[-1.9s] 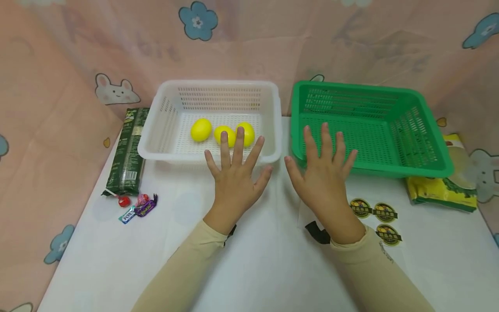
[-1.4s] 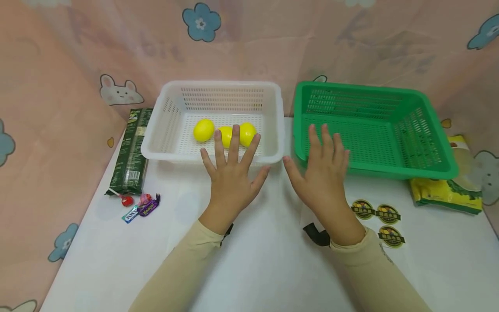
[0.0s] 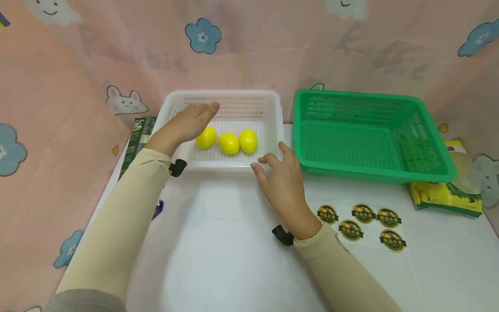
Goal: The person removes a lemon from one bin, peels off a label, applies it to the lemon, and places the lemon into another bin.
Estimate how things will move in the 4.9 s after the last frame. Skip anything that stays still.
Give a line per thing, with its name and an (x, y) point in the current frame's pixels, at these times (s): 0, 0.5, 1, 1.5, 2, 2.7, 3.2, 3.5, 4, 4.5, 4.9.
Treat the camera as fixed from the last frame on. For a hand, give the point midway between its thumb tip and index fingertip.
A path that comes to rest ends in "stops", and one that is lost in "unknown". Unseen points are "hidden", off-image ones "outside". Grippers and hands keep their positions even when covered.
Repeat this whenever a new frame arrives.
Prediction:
yellow lemon: (206, 138) (206, 138) (209, 138) (210, 131) (237, 117) (239, 204) stops
left hand: (224, 108) (228, 128) (224, 139) (227, 130) (252, 116) (253, 197) (253, 203) (256, 203) (268, 203) (325, 209) (328, 210)
right hand: (263, 165) (264, 166) (265, 166) (265, 166) (264, 165) (264, 164) (264, 165) (266, 162) (332, 176) (343, 212) (341, 211)

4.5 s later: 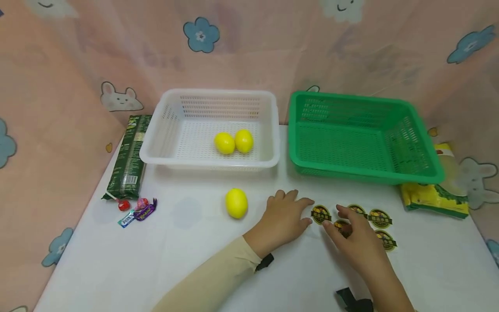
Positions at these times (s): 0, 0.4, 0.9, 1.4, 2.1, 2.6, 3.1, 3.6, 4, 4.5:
yellow lemon: (237, 203) (237, 203) (237, 203) (237, 203) (237, 203) (237, 203) (237, 202) (252, 197) (265, 199) (265, 200)
round black and gold sticker: (320, 214) (320, 214) (317, 203) (323, 207) (344, 208) (341, 209) (334, 209) (305, 206) (280, 198) (275, 202)
round black and gold sticker: (342, 228) (342, 228) (338, 215) (341, 220) (347, 228) (351, 236) stops
white sticker backing sheet: (342, 221) (342, 221) (343, 206) (339, 200) (339, 221) (346, 226) stops
left hand: (319, 209) (322, 210) (317, 199) (320, 204) (325, 211) (296, 199) (252, 195) (264, 193) (274, 194) (272, 192)
right hand: (335, 212) (334, 211) (338, 206) (341, 209) (359, 211) (356, 211) (349, 212) (320, 206) (298, 200) (292, 204)

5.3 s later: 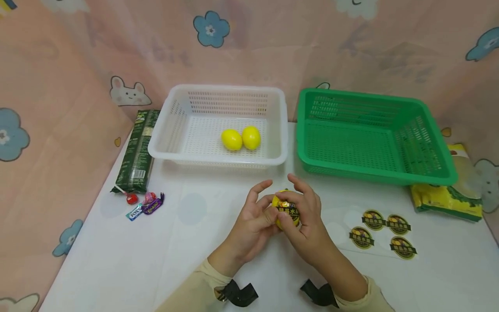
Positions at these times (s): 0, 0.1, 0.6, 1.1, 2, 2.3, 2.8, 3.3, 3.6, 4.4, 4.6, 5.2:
yellow lemon: (285, 211) (287, 213) (290, 212) (289, 212) (293, 206) (291, 207) (295, 210) (297, 211) (297, 209) (324, 160) (347, 126) (350, 129)
round black and gold sticker: (288, 211) (288, 215) (296, 221) (293, 212) (295, 206) (289, 205) (296, 208) (298, 209) (298, 208) (329, 154) (356, 118) (359, 123)
left hand: (283, 193) (283, 195) (286, 201) (286, 200) (300, 208) (297, 202) (302, 207) (305, 206) (303, 206) (328, 155) (353, 120) (364, 127)
right hand: (285, 204) (286, 201) (286, 215) (300, 197) (300, 190) (301, 190) (306, 188) (308, 188) (332, 179) (402, 172) stops

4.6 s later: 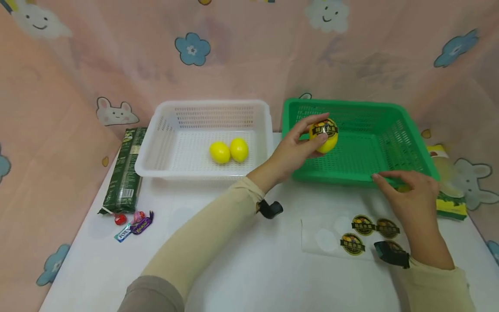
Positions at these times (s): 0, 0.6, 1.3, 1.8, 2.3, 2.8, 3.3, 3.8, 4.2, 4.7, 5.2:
yellow lemon: (324, 135) (330, 137) (381, 169) stops
yellow lemon: (220, 153) (220, 153) (220, 153) (220, 153) (220, 153) (220, 153) (220, 154) (221, 153) (216, 128) (228, 205) (232, 223)
round black and gold sticker: (324, 129) (336, 131) (388, 169) stops
left hand: (333, 128) (346, 133) (350, 141) (326, 127) (249, 135) (226, 142) (233, 148) (235, 149) (231, 126) (245, 202) (249, 220)
right hand: (385, 175) (383, 175) (384, 177) (384, 175) (389, 164) (295, 147) (254, 172) stops

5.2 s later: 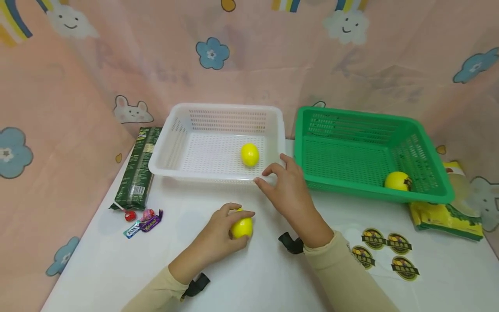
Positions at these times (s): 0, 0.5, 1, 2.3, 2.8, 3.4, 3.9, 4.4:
round black and gold sticker: (363, 257) (363, 257) (363, 257) (352, 235) (350, 236) (355, 244) stops
white sticker backing sheet: (363, 249) (363, 249) (363, 249) (348, 222) (341, 225) (346, 229) (334, 235) (334, 235)
left hand: (258, 226) (258, 221) (345, 242) (324, 221) (322, 221) (324, 221) (326, 245) (294, 222)
right hand: (268, 180) (355, 211) (379, 245) (361, 232) (357, 231) (373, 237) (375, 241) (372, 243)

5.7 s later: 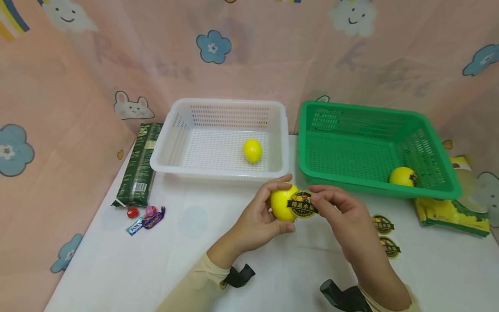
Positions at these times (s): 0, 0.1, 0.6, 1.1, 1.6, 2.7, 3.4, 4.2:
yellow lemon: (285, 203) (285, 203) (286, 207) (287, 203) (289, 205) (281, 206) (289, 210) (287, 218)
round black and gold sticker: (302, 205) (300, 206) (293, 210) (287, 204) (289, 205) (282, 200) (291, 207) (287, 215)
left hand: (301, 207) (300, 206) (289, 192) (281, 187) (282, 187) (288, 195) (288, 202) (287, 206)
right hand: (317, 198) (315, 199) (306, 202) (300, 194) (295, 193) (293, 193) (296, 196) (287, 211)

